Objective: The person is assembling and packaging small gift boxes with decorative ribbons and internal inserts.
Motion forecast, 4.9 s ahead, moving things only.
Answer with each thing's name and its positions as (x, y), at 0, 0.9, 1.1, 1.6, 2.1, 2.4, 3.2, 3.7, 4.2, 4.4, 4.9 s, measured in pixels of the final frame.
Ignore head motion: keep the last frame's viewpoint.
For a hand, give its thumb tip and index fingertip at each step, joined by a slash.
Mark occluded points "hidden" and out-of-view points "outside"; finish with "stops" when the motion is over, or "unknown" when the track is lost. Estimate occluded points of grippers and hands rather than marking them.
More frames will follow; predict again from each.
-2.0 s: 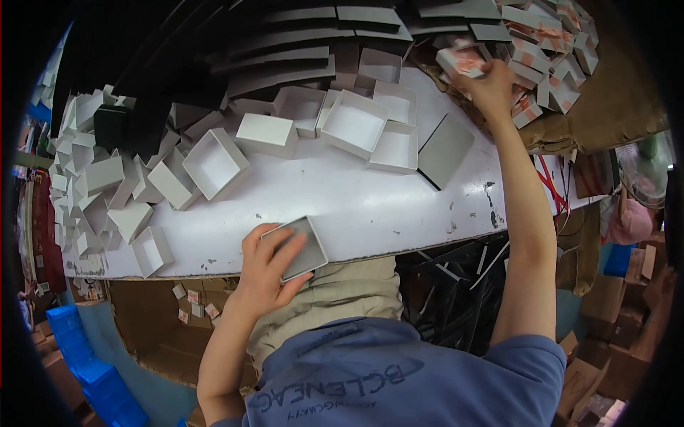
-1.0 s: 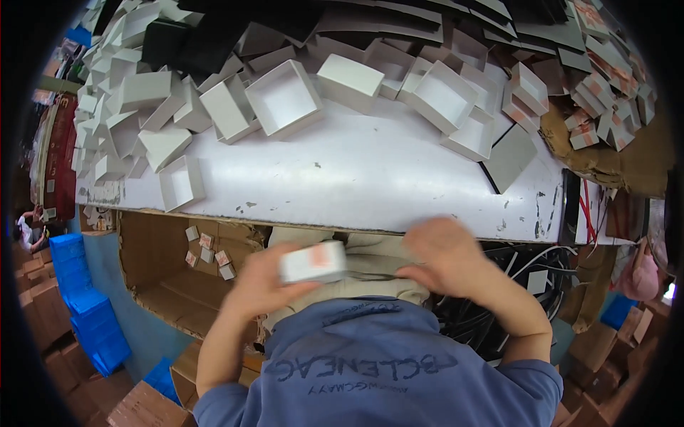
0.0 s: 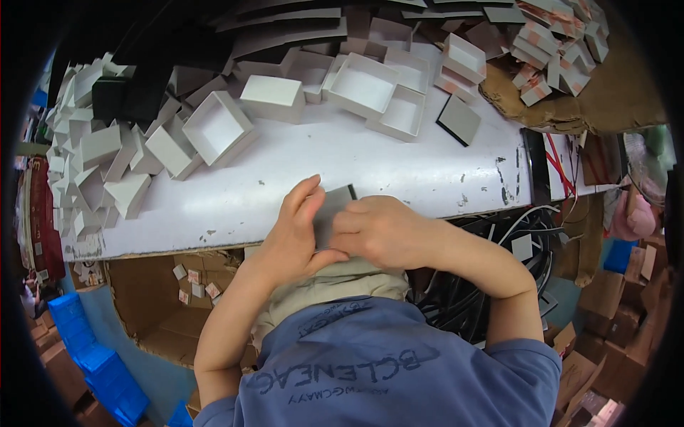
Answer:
white box base: (326, 226) (341, 227) (340, 233) (173, 278) hidden hidden hidden hidden hidden hidden hidden
white lid with pink bow: (465, 58) (342, 211) (340, 211) (176, 267) hidden hidden hidden hidden hidden hidden hidden
white box base: (218, 128) (218, 128) (218, 128) (218, 128) (270, 157) (336, 217) (347, 215) (320, 254) hidden hidden hidden
grey and black foam insert: (458, 120) (458, 120) (458, 120) (455, 117) (494, 128) (346, 203) hidden hidden hidden hidden hidden
white lid with pink bow: (456, 83) (456, 83) (456, 83) (456, 83) (456, 83) (456, 83) (348, 203) (311, 229) hidden hidden hidden
white box base: (273, 98) (273, 98) (273, 98) (273, 98) (273, 98) (273, 98) (273, 98) (273, 98) (273, 98) (275, 108) (306, 200)
grey and black foam insert: hidden hidden hidden hidden hidden hidden hidden hidden hidden (269, 59) (317, 194)
left hand: (345, 258)/(327, 191) (339, 244)/(346, 171) (329, 242)/(339, 181) (198, 290)/(148, 255) (280, 185)/(253, 135) (354, 244)/(338, 174) (348, 242)/(333, 166) (318, 259)/(315, 222) (256, 246)/(217, 194) (311, 128)/(278, 77) (324, 228)/(289, 171)
right hand: (358, 252)/(338, 246) (347, 187)/(342, 172) (351, 189)/(344, 172) (456, 134)/(461, 116) (505, 156)/(507, 136) (361, 242)/(357, 237) (352, 190)/(345, 166) (336, 236)/(325, 180) (282, 48)/(278, 18) (287, 56)/(280, 48) (347, 215)/(319, 198)

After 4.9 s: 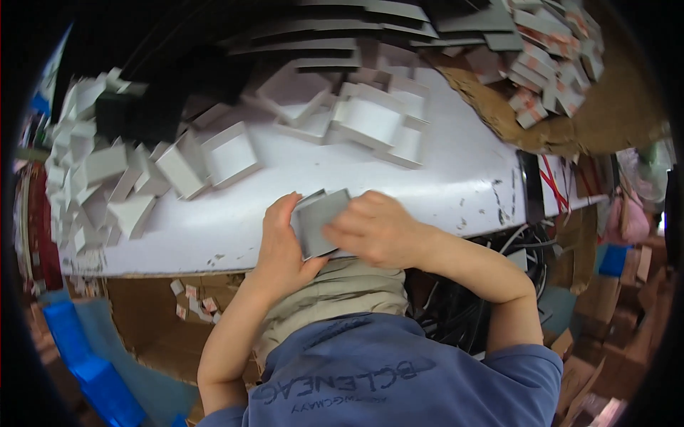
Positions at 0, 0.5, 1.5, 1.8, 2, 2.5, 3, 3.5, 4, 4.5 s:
white box base: (313, 227) (303, 240) (352, 248) (273, 300) (203, 324) hidden hidden hidden hidden hidden
grey and black foam insert: (324, 222) (301, 240) hidden hidden hidden hidden hidden hidden hidden hidden
white lid with pink bow: hidden (487, 66) (354, 235) (272, 280) (198, 317) hidden hidden hidden hidden hidden
white box base: (231, 154) (231, 154) (231, 154) (231, 154) (231, 154) (236, 158) (307, 229) (313, 231) (299, 232) (303, 241)
grey and black foam insert: hidden hidden hidden hidden (172, 113) (220, 101) (312, 212) (318, 219) (300, 230) hidden
white lid with pink bow: hidden hidden (478, 153) (478, 153) (478, 153) (478, 153) (478, 153) (467, 149) (458, 185) (304, 236)
left hand: (329, 253)/(296, 198) (308, 272)/(319, 248) (346, 259)/(358, 215) (278, 306)/(258, 278) (220, 341)/(178, 306) (237, 187)/(226, 179) (327, 242)/(289, 193) (321, 252)/(316, 205) (301, 263)/(314, 235) (313, 263)/(288, 195)
right hand: (353, 241)/(326, 226) (489, 96)/(488, 88) (356, 229)/(352, 186) (275, 252)/(254, 220) (189, 127)/(161, 106) (230, 104)/(234, 87) (332, 218)/(328, 186) (462, 182)/(462, 166) (464, 189)/(460, 177) (309, 224)/(294, 188)

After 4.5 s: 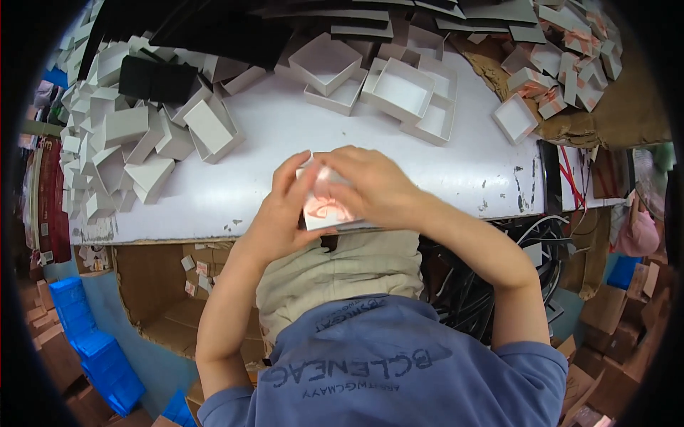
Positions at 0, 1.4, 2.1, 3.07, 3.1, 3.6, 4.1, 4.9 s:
white box base: (403, 90) (399, 92) (359, 186) (380, 185) (373, 183) (357, 186) stops
grey and black foam insert: hidden hidden (437, 64) (384, 172) (374, 176) (355, 187) stops
bunch of grey and black foam sheets: hidden hidden hidden (461, 66) (461, 66) (411, 61) (449, 56) outside
large grey foam sheet: hidden (520, 20) (496, 41) (476, 40) stops
left hand: (333, 234)/(314, 161) (371, 125)/(380, 113) (361, 219)/(350, 178) (380, 227)/(379, 156) (377, 228)/(384, 163) (345, 217)/(356, 179) (388, 109)/(370, 32) unknown
right hand: (333, 193)/(320, 155) (468, 26)/(466, 15) (458, 71)/(444, 48) (410, 209)/(401, 197) (413, 207)/(408, 194) (406, 90)/(483, 48) (460, 119)/(473, 2) unknown

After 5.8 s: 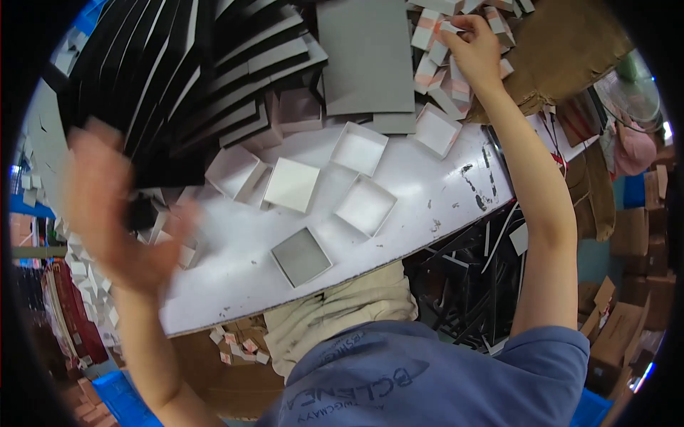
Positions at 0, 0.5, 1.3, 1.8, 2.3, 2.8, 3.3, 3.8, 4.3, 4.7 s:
white box base: (301, 257) (291, 273) (296, 281) (296, 324) hidden hidden hidden hidden hidden hidden
grey and black foam insert: (301, 258) (293, 275) hidden hidden hidden hidden hidden hidden hidden hidden
white lid with pink bow: (436, 32) (293, 257) (292, 270) (291, 309) hidden hidden hidden hidden hidden hidden
scored grey and black foam sheet: hidden (139, 186) (139, 186) (139, 186) (196, 266) (154, 292) (130, 3) hidden hidden hidden
white box base: (366, 206) (366, 206) (366, 206) (366, 206) (366, 206) (366, 206) (366, 206) (366, 206) (333, 247) (337, 260)
grey and black foam insert: hidden hidden hidden hidden hidden hidden hidden (403, 135) (404, 193) (348, 253)
grey and black foam insert: hidden hidden hidden hidden hidden hidden hidden (369, 83) (426, 156) (422, 151)
left hand: (183, 193)/(121, 143) (305, 295)/(270, 249) (301, 294)/(269, 243) (305, 323)/(279, 297) (220, 318)/(162, 303) (136, 313)/(116, 292) unknown
right hand: (443, 33)/(452, 23) (298, 232)/(297, 224) (321, 293)/(283, 248) (321, 323)/(300, 287) (269, 268)/(214, 224) (214, 246)/(182, 252) outside (410, 160)/(381, 144) (417, 215)/(411, 191) (382, 269)/(358, 262)

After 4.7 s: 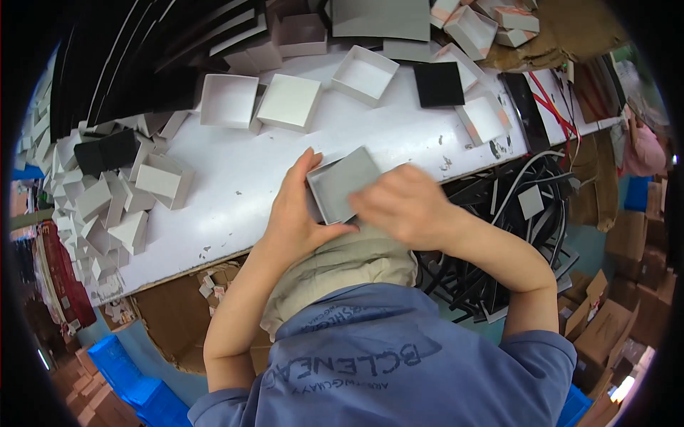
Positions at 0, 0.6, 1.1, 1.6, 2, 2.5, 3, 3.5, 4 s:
white box base: (335, 192) (328, 194) (334, 211) (196, 297) hidden hidden hidden hidden hidden
grey and black foam insert: (348, 181) (329, 194) hidden hidden hidden hidden hidden hidden hidden
white lid with pink bow: (483, 118) (380, 168) (332, 196) (199, 292) hidden hidden hidden hidden hidden
white box base: (229, 101) (229, 101) (229, 101) (229, 101) (211, 104) (321, 223) (310, 219) (336, 230) (335, 263)
grey and black foam insert: (439, 84) (439, 84) (439, 84) (420, 91) (376, 141) (332, 201) (316, 217) hidden hidden
white lid with pink bow: (460, 64) (460, 64) (460, 64) (460, 64) (460, 64) (460, 64) (377, 158) (338, 212) (334, 235)
left hand: (352, 224)/(322, 162) (331, 227)/(324, 173) (323, 215)/(331, 168) (198, 306)/(165, 301) (246, 123)/(196, 100) (342, 241)/(308, 178) (319, 247)/(313, 205) (333, 243)/(332, 188) (339, 265)/(310, 220)
right hand: (386, 203)/(359, 191) (400, 143)/(390, 132) (339, 181)/(333, 156) (410, 99)/(434, 72) (402, 156)/(387, 135) (353, 245)/(326, 234) (387, 141)/(381, 125) (360, 242)/(332, 170) (355, 266)/(334, 218)

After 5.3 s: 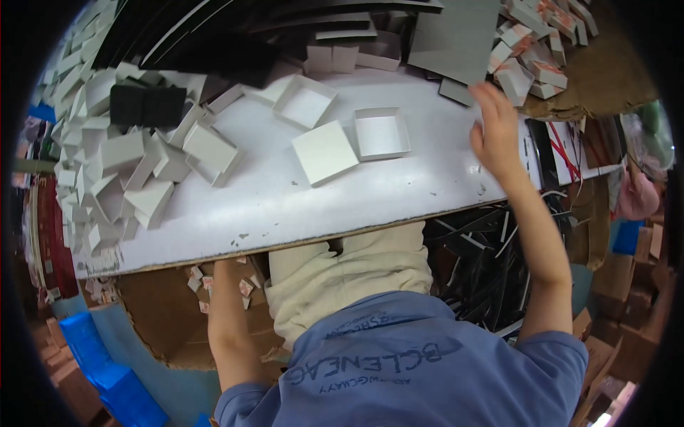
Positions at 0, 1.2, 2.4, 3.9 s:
white box base: (382, 132) (399, 193) (409, 194) (375, 270)
grey and black foam insert: hidden (414, 90) (423, 186) hidden
large grey foam sheet: (453, 38) (426, 53) stops
left hand: (262, 231)/(255, 223) (388, 233)/(379, 214) (415, 224)/(395, 146) (369, 267)/(367, 233)
right hand: (479, 122)/(472, 90) (433, 111)/(414, 96) (439, 216)/(427, 205) (394, 275)/(376, 228)

